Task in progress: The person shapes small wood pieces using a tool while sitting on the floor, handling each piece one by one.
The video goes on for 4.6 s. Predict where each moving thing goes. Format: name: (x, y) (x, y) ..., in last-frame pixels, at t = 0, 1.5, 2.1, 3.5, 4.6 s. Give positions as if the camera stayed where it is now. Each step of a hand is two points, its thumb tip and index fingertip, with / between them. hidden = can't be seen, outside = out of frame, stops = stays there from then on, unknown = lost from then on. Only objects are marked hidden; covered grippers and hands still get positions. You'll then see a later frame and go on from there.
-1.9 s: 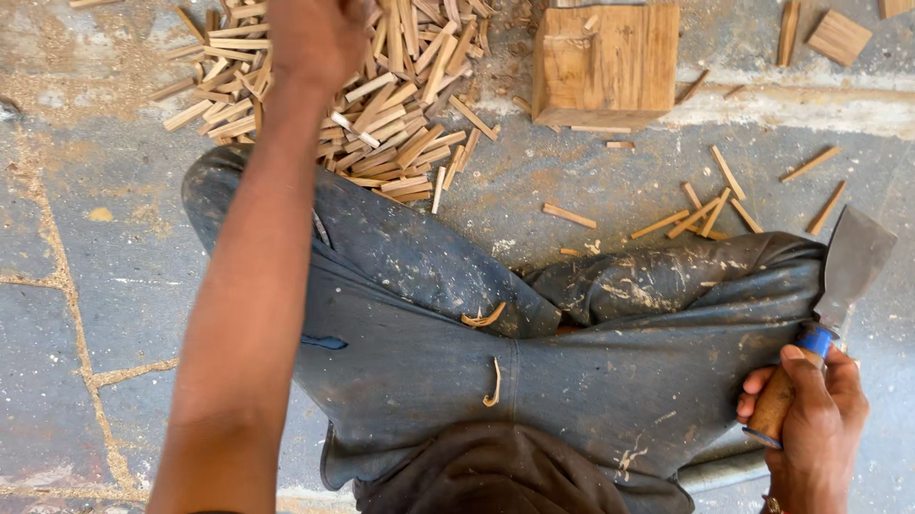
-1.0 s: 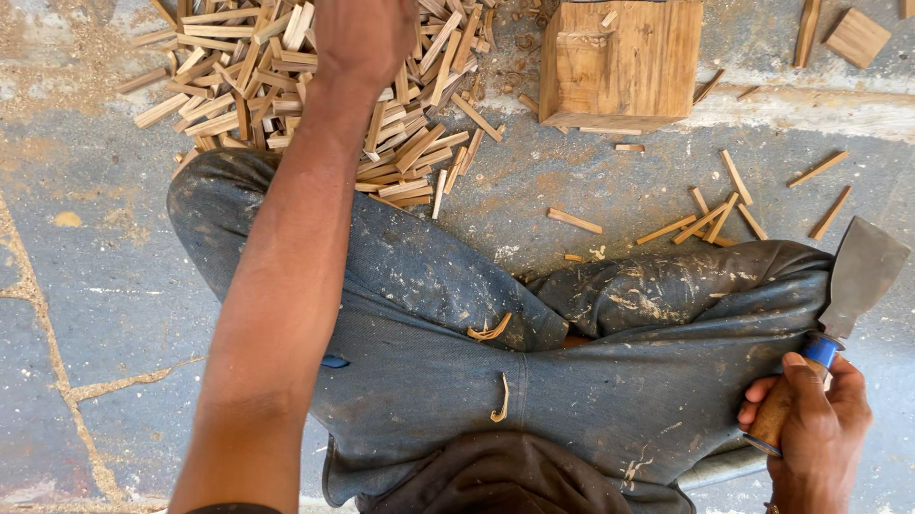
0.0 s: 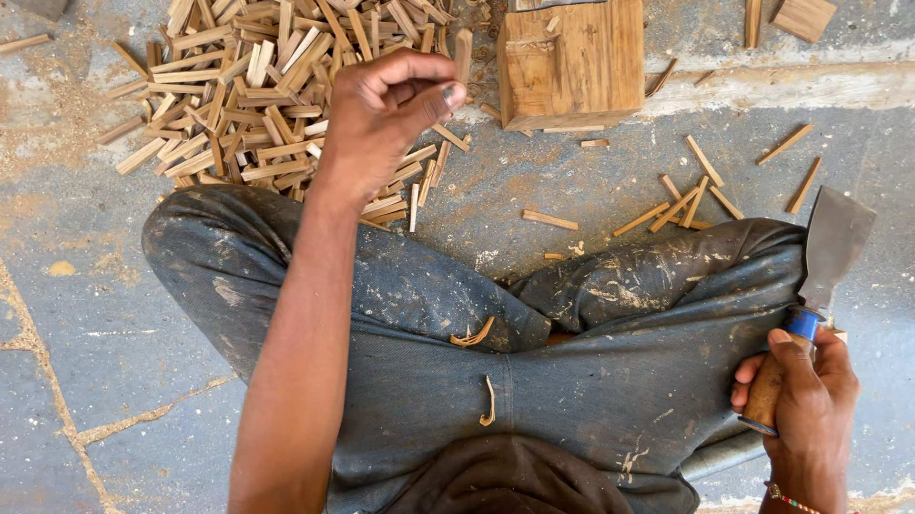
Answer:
metal scraper with wooden handle and blue collar: (808, 313) (804, 317) (593, 262) (652, 184) (559, 246)
small wooden stick: (463, 57) (525, 67) stops
left hand: (457, 95)/(457, 78) (521, 71)/(516, 71) (516, 61)/(510, 61) (510, 92)/(510, 72) (501, 56)/(503, 55)
right hand: (777, 334)/(788, 329) (772, 340)/(790, 328) (606, 316)/(611, 262) (665, 229)/(646, 191) (586, 290)/(568, 250)

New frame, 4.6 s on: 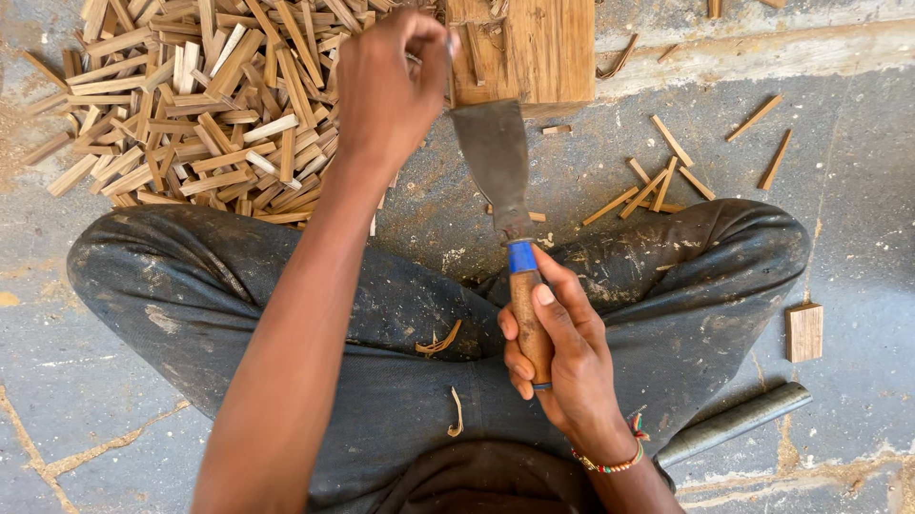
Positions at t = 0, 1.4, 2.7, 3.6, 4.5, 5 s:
metal scraper with wooden handle and blue collar: (519, 244) (710, 220) (498, 218) (784, 298) (769, 307) (778, 305)
small wooden stick: (475, 54) (471, 50) (480, 49) (478, 42) (420, 150) (627, 186)
left hand: (445, 44)/(448, 42) (475, 63)/(464, 53) (480, 236)/(500, 196) (481, 54)/(465, 41) (420, 159)/(421, 142) (625, 208)/(621, 187)
right hand: (548, 289)/(530, 247) (723, 274)/(710, 231) (523, 255)/(506, 221) (777, 352)/(785, 305) (736, 338)/(756, 319) (745, 331)/(756, 323)

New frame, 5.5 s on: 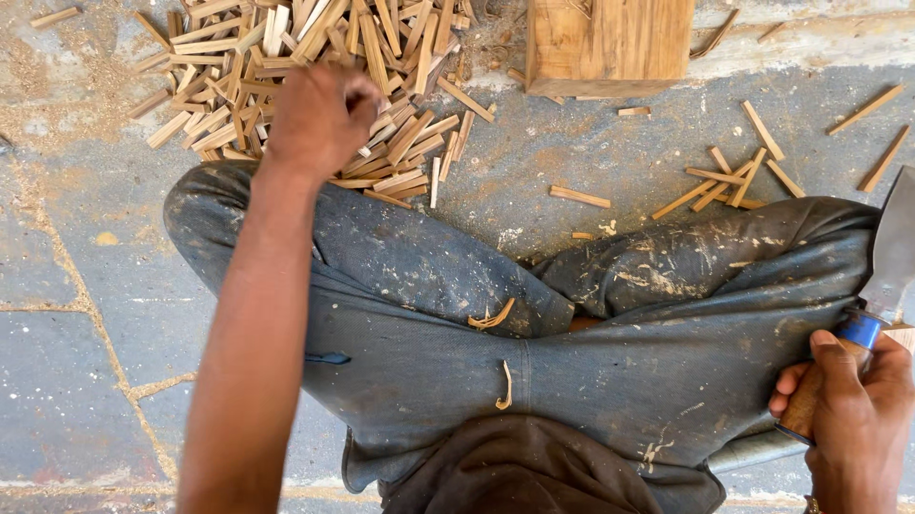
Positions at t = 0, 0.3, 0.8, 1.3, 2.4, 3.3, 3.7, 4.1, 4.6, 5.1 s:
small wooden stick: hidden hidden (457, 131) (472, 119) (454, 130) (422, 165) stops
small wooden stick: hidden hidden hidden hidden hidden hidden hidden outside outside (549, 44)
left hand: (379, 103)/(390, 101) (401, 115)/(397, 107) (445, 141)/(453, 126) (476, 138)/(481, 110) (455, 104)/(457, 91) unknown
right hand: (819, 334)/(826, 352) (822, 332)/(835, 349) (823, 334)/(842, 341) (822, 332)/(842, 341) (824, 332)/(843, 342) (825, 332)/(844, 341) (824, 333)/(842, 335) stops

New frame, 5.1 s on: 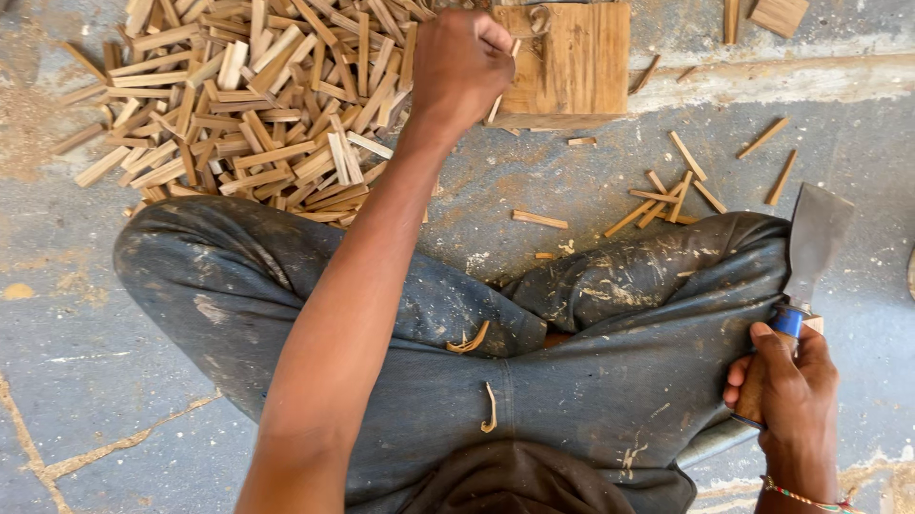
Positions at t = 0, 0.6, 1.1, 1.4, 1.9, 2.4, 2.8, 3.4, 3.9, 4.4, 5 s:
metal scraper with wooden handle and blue collar: (791, 310) (683, 297) (585, 279) (548, 256) (516, 216) (592, 175) (711, 281) (785, 308) (774, 289) stops
small wooden stick: (503, 81) (495, 73) (506, 72) (505, 71) (514, 68) (514, 68) (511, 75) (646, 177) (632, 207) stops
left hand: (502, 52)/(506, 43) (502, 58)/(491, 63) (509, 68)/(498, 69) (501, 39)/(495, 50) (497, 211)/(506, 160) (479, 80)/(479, 58) (513, 77)/(504, 63) (659, 182)/(648, 169) (331, 18)/outside (320, 74)/(335, 46) (307, 67)/(312, 52)
right hand: (759, 325)/(768, 326) (667, 353)/(677, 311) (576, 348)/(589, 282) (567, 312)/(557, 262) (537, 258)/(523, 220) (606, 225)/(593, 185) (718, 330)/(700, 285) (778, 357)/(766, 336) (776, 341)/(758, 337) (771, 341)/(756, 331) (775, 340)/(760, 329)

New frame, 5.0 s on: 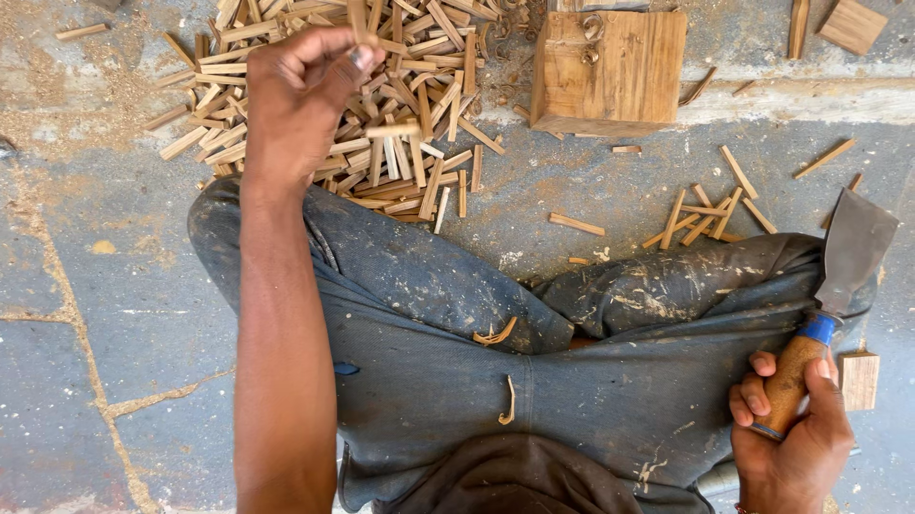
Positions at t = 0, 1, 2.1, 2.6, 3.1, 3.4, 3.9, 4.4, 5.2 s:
metal scraper with wooden handle and blue collar: (825, 317) (823, 314) (617, 258) (559, 224) (562, 221) (566, 162) (766, 266) (671, 280) (620, 263)
small wooden stick: (359, 26) (492, 71) (562, 69) (562, 69) (562, 69) (562, 65) (561, 59) (553, 72) (559, 69)
left hand: (368, 62)/(374, 48) (489, 95)/(491, 79) (543, 157)/(543, 112) (534, 237)/(559, 195) (540, 239)/(563, 187) (544, 179)/(566, 128) (562, 68)/(553, 55) (553, 61)/(542, 66) (557, 60)/(548, 75)
right hand: (817, 369)/(802, 357) (818, 365)/(803, 351) (632, 315)/(630, 262) (576, 270)/(565, 232) (580, 249)/(556, 229) (584, 198)/(556, 203) (733, 320)/(733, 281) (667, 338)/(686, 286) (623, 320)/(636, 267)

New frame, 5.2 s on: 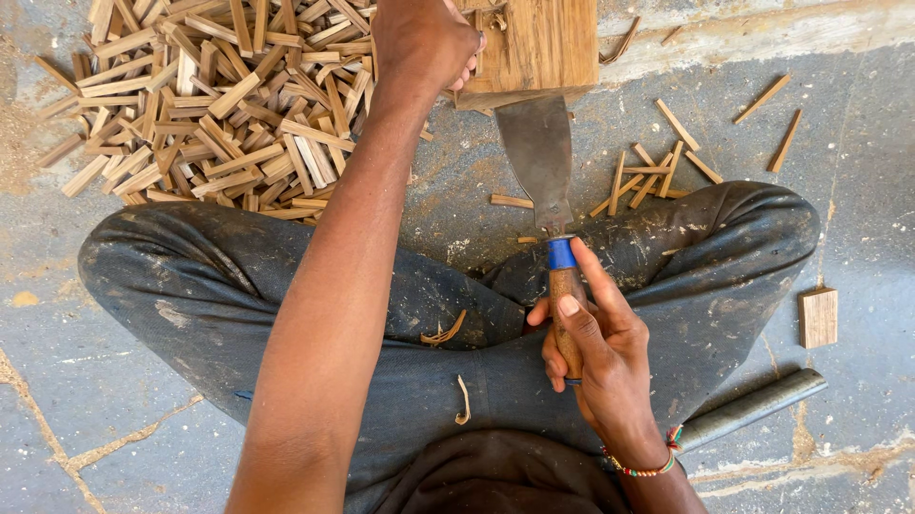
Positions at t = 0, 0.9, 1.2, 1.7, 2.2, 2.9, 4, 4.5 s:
metal scraper with wooden handle and blue collar: (559, 240) (499, 155) (498, 142) (694, 219) (576, 232) (493, 138) (797, 296) (798, 301)
small wooden stick: (478, 40) hidden hidden (471, 43) (479, 45) hidden (559, 159) (638, 174)
left hand: (473, 30)/(467, 48) (473, 164)/(494, 125) (454, 128)/(468, 85) (469, 42)/(465, 46) (447, 50)/(453, 43) (491, 176)/(494, 113) (562, 154)/(576, 132) (639, 191)/(635, 160)
right hand: (567, 299)/(577, 241) (526, 203)/(514, 164) (526, 195)/(523, 148) (697, 275)/(707, 220) (592, 286)/(589, 232) (518, 183)/(510, 146) (776, 340)/(810, 306) (775, 341)/(812, 315)

